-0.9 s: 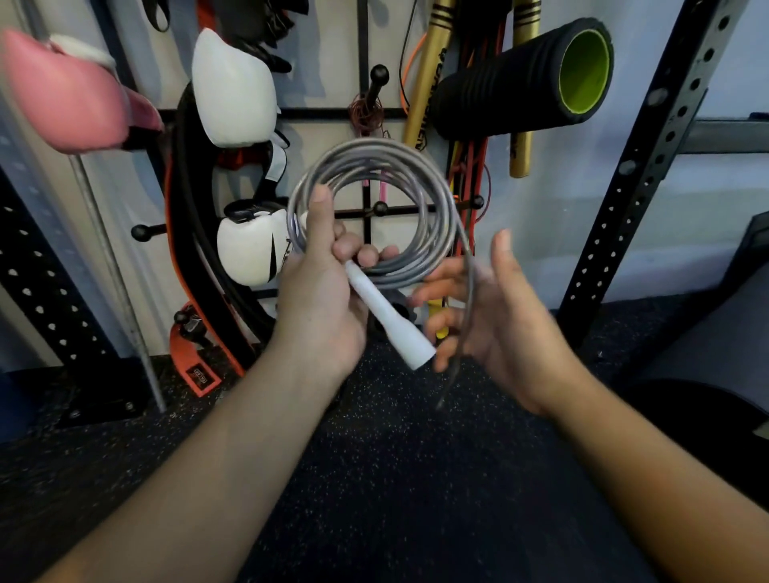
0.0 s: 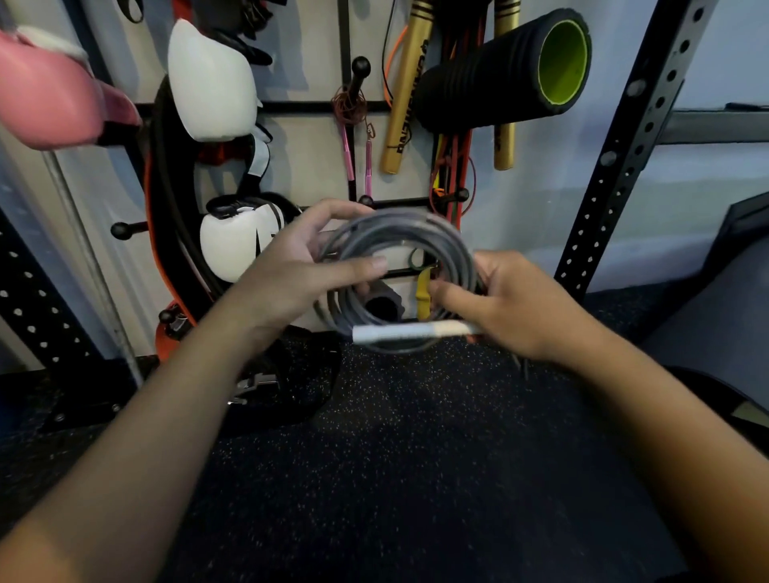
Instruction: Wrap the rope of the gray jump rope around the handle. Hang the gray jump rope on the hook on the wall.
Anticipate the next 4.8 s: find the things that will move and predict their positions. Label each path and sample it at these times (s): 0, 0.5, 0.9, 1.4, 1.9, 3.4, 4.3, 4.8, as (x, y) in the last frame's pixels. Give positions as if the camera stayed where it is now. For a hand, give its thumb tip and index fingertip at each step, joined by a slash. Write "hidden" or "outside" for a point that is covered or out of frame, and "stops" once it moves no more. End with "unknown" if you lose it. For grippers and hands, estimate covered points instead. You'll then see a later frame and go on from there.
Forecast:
gray jump rope with white handle: (399, 279) (397, 358) (397, 322) (404, 295) (424, 381) (399, 273) (368, 248) (375, 196)
left hand: (397, 277)/(386, 229) (443, 391)/(443, 246) (421, 290)/(412, 268) (386, 225)/(352, 219) (429, 397)/(430, 343) (363, 241)/(356, 244) (330, 199)/(342, 201) (352, 151)/(355, 148)
right hand: (429, 294)/(442, 314) (423, 342)/(435, 303) (475, 215)/(448, 271) (413, 269)/(413, 283) (395, 353)/(401, 348) (410, 300)/(391, 321) (409, 229)/(393, 241) (407, 155)/(389, 174)

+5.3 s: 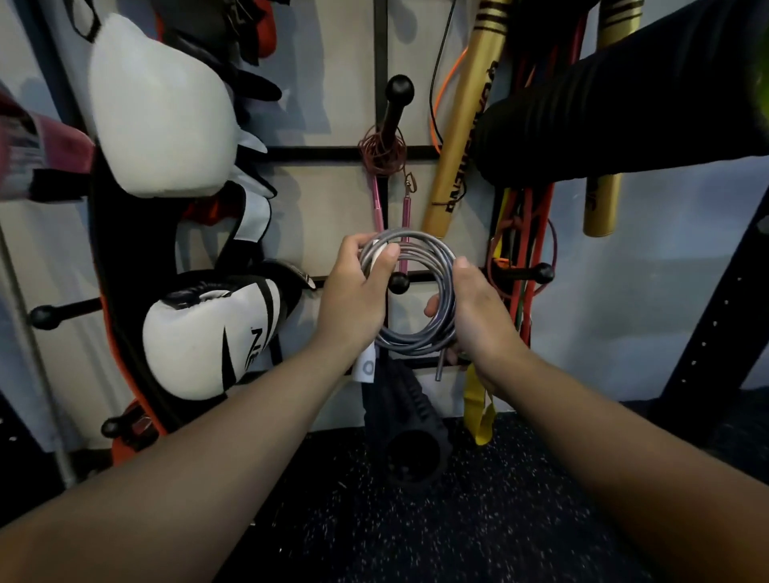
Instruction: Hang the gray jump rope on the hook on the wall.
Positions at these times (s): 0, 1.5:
gray jump rope with white handle: (408, 291) (391, 299)
left hand: (392, 242)/(384, 242) (378, 278)/(372, 267)
right hand: (464, 256)/(431, 279) (414, 283)/(413, 276)

